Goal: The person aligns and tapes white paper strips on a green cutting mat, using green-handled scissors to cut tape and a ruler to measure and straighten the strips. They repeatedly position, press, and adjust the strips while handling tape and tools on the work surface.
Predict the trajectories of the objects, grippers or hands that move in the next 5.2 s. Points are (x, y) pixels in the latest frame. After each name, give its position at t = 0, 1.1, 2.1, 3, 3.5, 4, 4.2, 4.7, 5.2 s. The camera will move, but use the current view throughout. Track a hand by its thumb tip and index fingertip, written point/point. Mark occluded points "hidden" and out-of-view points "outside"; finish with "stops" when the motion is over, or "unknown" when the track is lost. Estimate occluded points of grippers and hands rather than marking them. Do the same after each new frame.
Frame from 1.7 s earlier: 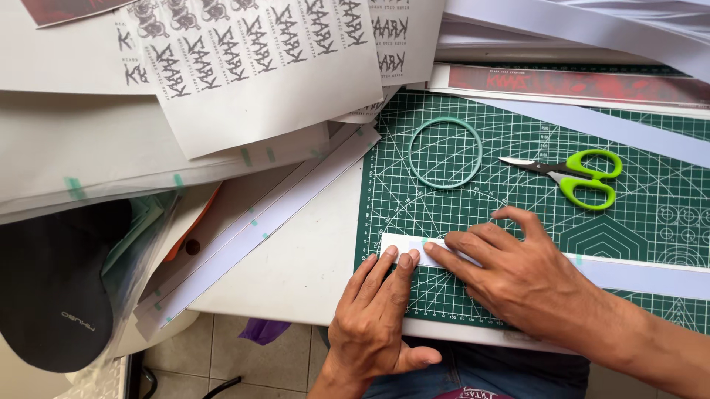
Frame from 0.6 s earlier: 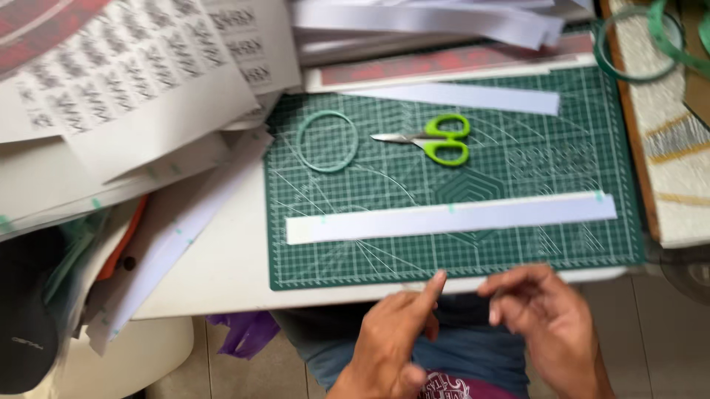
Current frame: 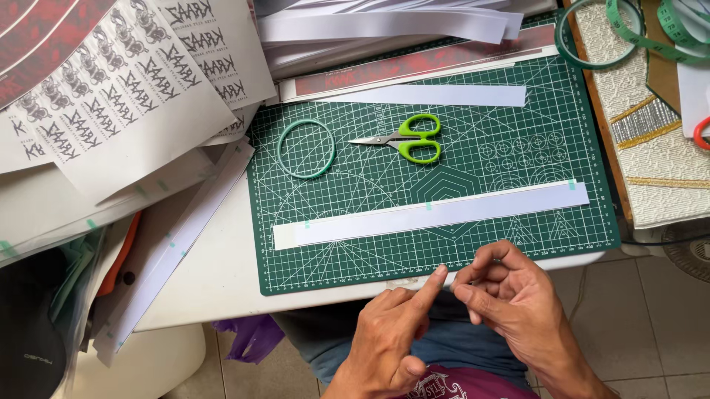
small piece of green tape: hidden (448, 260) (441, 256) (440, 257) (440, 257) (442, 264) (466, 242) (440, 236) (440, 237)
left hand: (422, 363)/(437, 267) (424, 252)/(430, 228) (427, 236)/(426, 230) (432, 233)/(426, 233) (436, 235)/(427, 233) (438, 234)/(426, 234) stops
right hand: (464, 290)/(472, 266) (486, 294)/(479, 274) (478, 297)/(474, 276) (479, 300)/(473, 281) (479, 301)/(472, 282) (492, 304)/(481, 281) (482, 292)/(479, 261) (468, 278)/(452, 248) (467, 276)/(451, 246)

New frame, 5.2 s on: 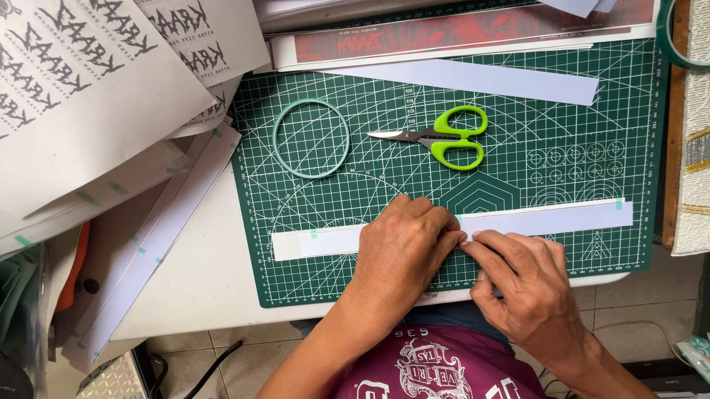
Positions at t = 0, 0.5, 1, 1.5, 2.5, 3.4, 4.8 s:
left hand: (461, 234)/(447, 230) (459, 233)/(448, 229) (453, 232)/(446, 226) (450, 246)/(450, 231) (349, 294)/(323, 242) (349, 287)/(315, 223) (314, 235)/(313, 224)
right hand: (478, 274)/(466, 244) (478, 272)/(465, 242) (484, 273)/(467, 240) (481, 272)/(467, 239) (553, 242)/(563, 216) (574, 215)/(580, 201) unknown

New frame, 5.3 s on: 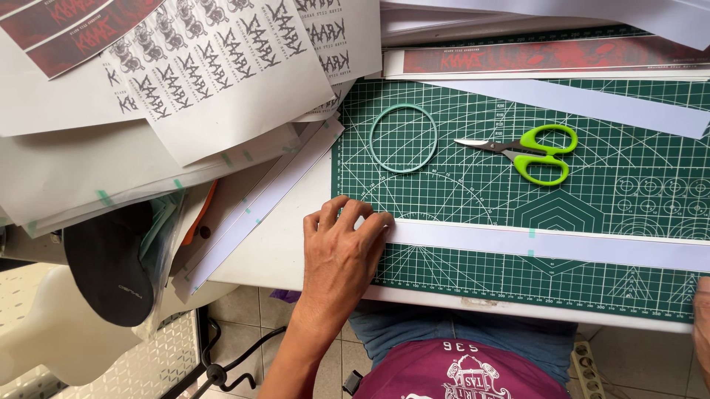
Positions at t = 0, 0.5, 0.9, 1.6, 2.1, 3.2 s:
left hand: (385, 231)/(387, 221) (384, 231)/(380, 221) (396, 248)/(388, 232) outside/(707, 280) outside/(697, 273) outside/(708, 269)

